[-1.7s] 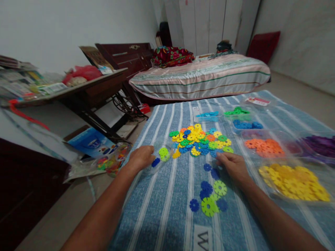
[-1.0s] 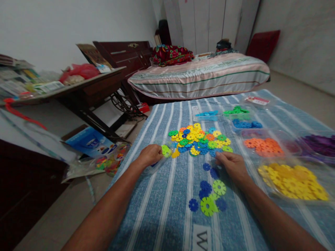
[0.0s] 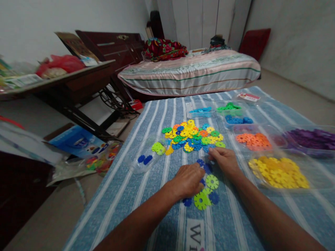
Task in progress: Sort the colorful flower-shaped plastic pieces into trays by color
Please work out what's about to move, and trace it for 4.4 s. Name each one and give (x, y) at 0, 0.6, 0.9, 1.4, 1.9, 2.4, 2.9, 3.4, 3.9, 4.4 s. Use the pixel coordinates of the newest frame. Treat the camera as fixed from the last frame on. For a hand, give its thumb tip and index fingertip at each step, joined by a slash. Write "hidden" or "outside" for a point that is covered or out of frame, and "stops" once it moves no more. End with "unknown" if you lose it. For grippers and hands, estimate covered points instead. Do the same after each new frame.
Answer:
dark blue flower piece: (203, 183) (201, 184) (193, 173) (141, 154) hidden hidden hidden hidden hidden hidden
left hand: (201, 186)/(200, 182) (201, 189)/(201, 186) (192, 176)/(189, 177) (140, 155)/(138, 157) (142, 164)/(142, 163) (157, 152)/(154, 158) (192, 200)/(190, 189) (202, 194)/(197, 189) (213, 192)/(209, 186) (219, 197)/(214, 189)

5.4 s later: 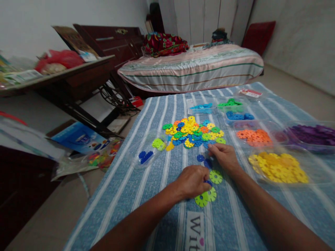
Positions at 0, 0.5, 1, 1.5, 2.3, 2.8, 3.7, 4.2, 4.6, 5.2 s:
dark blue flower piece: (208, 183) (189, 191) (189, 196) (163, 159) (143, 154) hidden hidden hidden hidden hidden
dark blue flower piece: (187, 195) (187, 195) (188, 198) (164, 159) (143, 154) hidden hidden hidden hidden hidden
dark blue flower piece: (195, 191) (195, 191) (195, 191) (195, 191) (195, 191) (195, 191) (195, 191) (195, 192) (196, 191) (197, 163)
left hand: (208, 187)/(205, 184) (187, 195)/(187, 193) (187, 203)/(187, 196) (164, 161)/(160, 165) (139, 156)/(141, 156) (142, 148)/(141, 152) (188, 197)/(192, 186) (192, 200)/(196, 194) (192, 197)/(190, 195) (196, 165)/(194, 165)

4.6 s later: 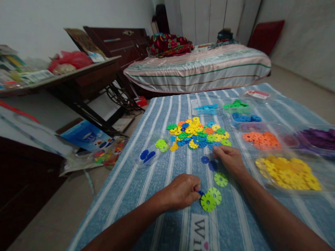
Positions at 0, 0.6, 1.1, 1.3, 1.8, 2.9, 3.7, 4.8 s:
dark blue flower piece: (201, 192) (202, 165) (205, 161) (204, 161) (174, 143) (152, 154) hidden hidden
small dark blue flower piece: (205, 160) (205, 160) (205, 159) (204, 160) (174, 143) (152, 154) hidden hidden
left hand: (197, 199)/(195, 196) (201, 166)/(199, 167) (204, 165)/(206, 163) (203, 164)/(204, 162) (175, 147)/(172, 149) (149, 156)/(148, 156) (192, 161)/(188, 157) (198, 161)/(197, 158)

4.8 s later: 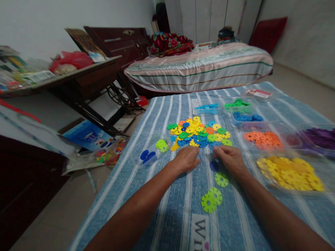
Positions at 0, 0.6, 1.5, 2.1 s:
left hand: (199, 160)/(197, 158) (198, 161)/(198, 159) (196, 156)/(193, 155) (196, 151)/(190, 147)

